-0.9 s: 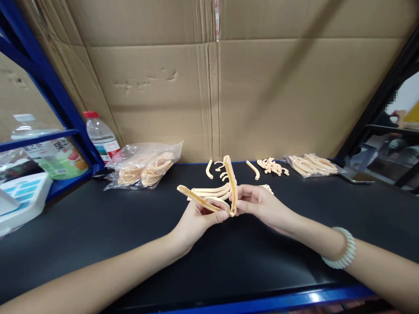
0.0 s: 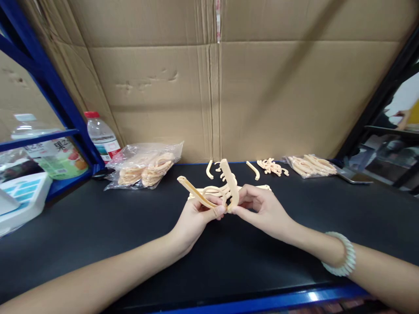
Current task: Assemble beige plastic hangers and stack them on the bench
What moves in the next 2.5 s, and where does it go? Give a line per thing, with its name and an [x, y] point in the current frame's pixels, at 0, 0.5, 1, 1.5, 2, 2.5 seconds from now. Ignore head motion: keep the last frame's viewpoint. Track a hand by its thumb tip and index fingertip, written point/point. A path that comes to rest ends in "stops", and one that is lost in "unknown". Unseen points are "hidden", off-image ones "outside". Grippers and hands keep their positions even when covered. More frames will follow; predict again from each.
beige plastic hanger: [227, 208] [221, 201] [230, 187] [232, 200] [232, 199] [234, 197]
left hand: [229, 210]/[224, 209] [222, 198]/[219, 199] [204, 182]/[199, 182] [202, 207]/[195, 204] [200, 199]/[197, 203] [208, 205]/[213, 194]
right hand: [231, 211]/[235, 208] [253, 195]/[254, 192] [269, 199]/[270, 196] [269, 203]/[268, 202] [266, 202]/[269, 197] [260, 193]/[254, 183]

